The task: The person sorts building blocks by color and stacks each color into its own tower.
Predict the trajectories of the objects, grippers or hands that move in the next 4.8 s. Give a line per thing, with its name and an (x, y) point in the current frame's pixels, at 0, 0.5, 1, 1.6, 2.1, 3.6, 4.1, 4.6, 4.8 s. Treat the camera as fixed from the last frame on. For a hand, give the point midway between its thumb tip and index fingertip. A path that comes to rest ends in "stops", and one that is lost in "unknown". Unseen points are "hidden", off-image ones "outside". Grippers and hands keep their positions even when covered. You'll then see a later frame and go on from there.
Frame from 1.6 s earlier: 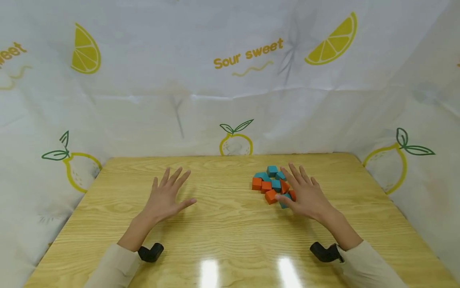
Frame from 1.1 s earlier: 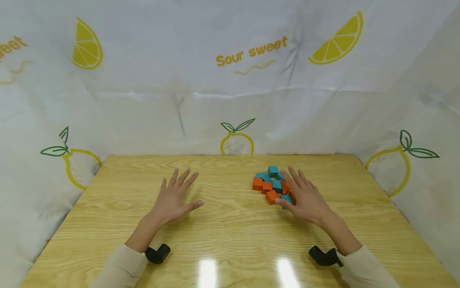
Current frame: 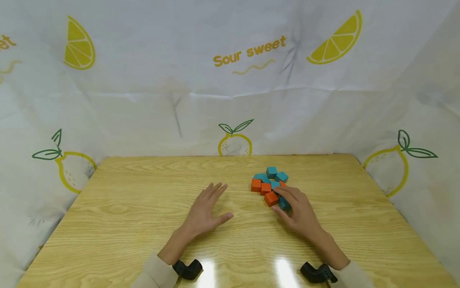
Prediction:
orange cube block: (271, 198) (269, 200) (267, 203) (265, 205) (264, 205) (225, 199) (214, 196) (203, 194) (202, 194)
left hand: (235, 200) (242, 205) (251, 208) (262, 205) (267, 206) (227, 201) (216, 198) (206, 196) (204, 196)
right hand: (279, 199) (275, 201) (270, 204) (270, 207) (269, 208) (232, 201) (221, 197) (210, 195) (208, 196)

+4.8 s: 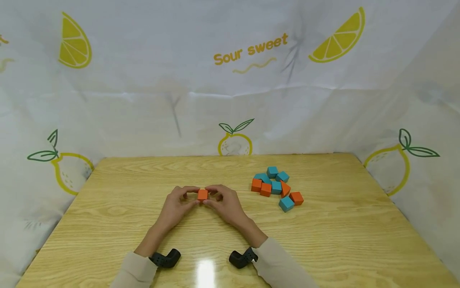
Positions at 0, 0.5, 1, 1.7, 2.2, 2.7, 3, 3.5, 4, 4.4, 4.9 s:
right hand: (209, 196) (209, 198) (209, 198) (217, 196) (236, 194) (254, 189) (258, 186) (261, 184) (260, 186) stops

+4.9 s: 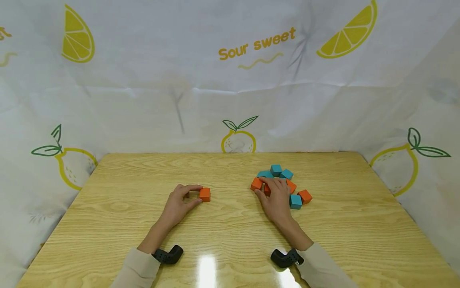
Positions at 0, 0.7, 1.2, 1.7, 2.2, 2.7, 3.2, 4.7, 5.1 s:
orange cube block: (257, 184) (250, 183) (238, 186) (227, 190) (219, 193) (215, 193) stops
right hand: (262, 185) (256, 185) (244, 188) (232, 191) (224, 193) stops

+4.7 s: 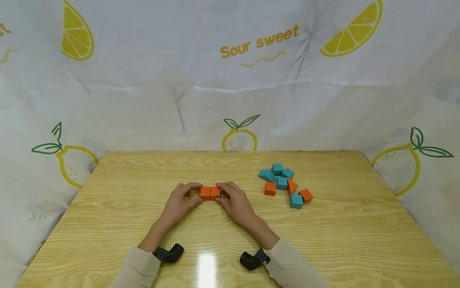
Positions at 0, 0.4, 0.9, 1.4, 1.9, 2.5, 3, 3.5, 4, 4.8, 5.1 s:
orange cube block: (270, 189) (270, 189) (270, 189) (270, 189) (270, 189) (270, 189) (269, 190) (267, 191) (266, 192) (256, 190) (251, 189)
right hand: (221, 192) (222, 192) (232, 188) (250, 190) (266, 191) (273, 190) (274, 190) (273, 191) (272, 192) (262, 191) (256, 189)

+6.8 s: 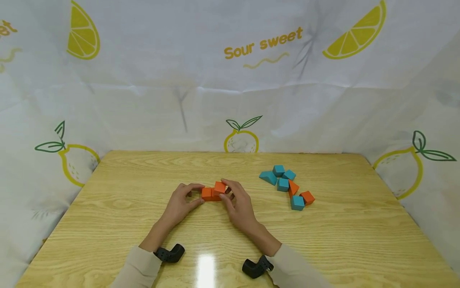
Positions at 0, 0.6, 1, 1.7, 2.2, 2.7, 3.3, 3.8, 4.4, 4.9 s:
orange cube block: (220, 188) (210, 189) (207, 189) stops
right hand: (225, 189) (216, 189) (213, 189) (212, 189) (213, 188) (213, 188) (216, 185) (228, 188) (260, 188) (288, 190)

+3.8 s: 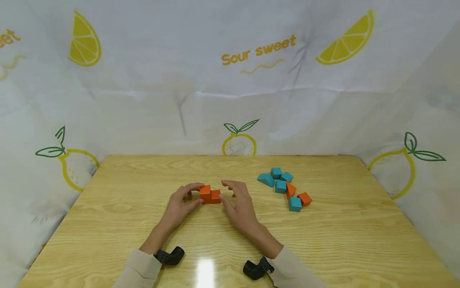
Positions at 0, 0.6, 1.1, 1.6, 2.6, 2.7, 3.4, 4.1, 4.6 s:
orange cube block: (305, 199) (305, 199) (305, 199) (305, 199) (304, 197) (304, 197) (305, 196) (307, 195) (303, 189)
right hand: (226, 190) (258, 189) (285, 191) (307, 191) (312, 198) (312, 198) (312, 199) (315, 196) (312, 191)

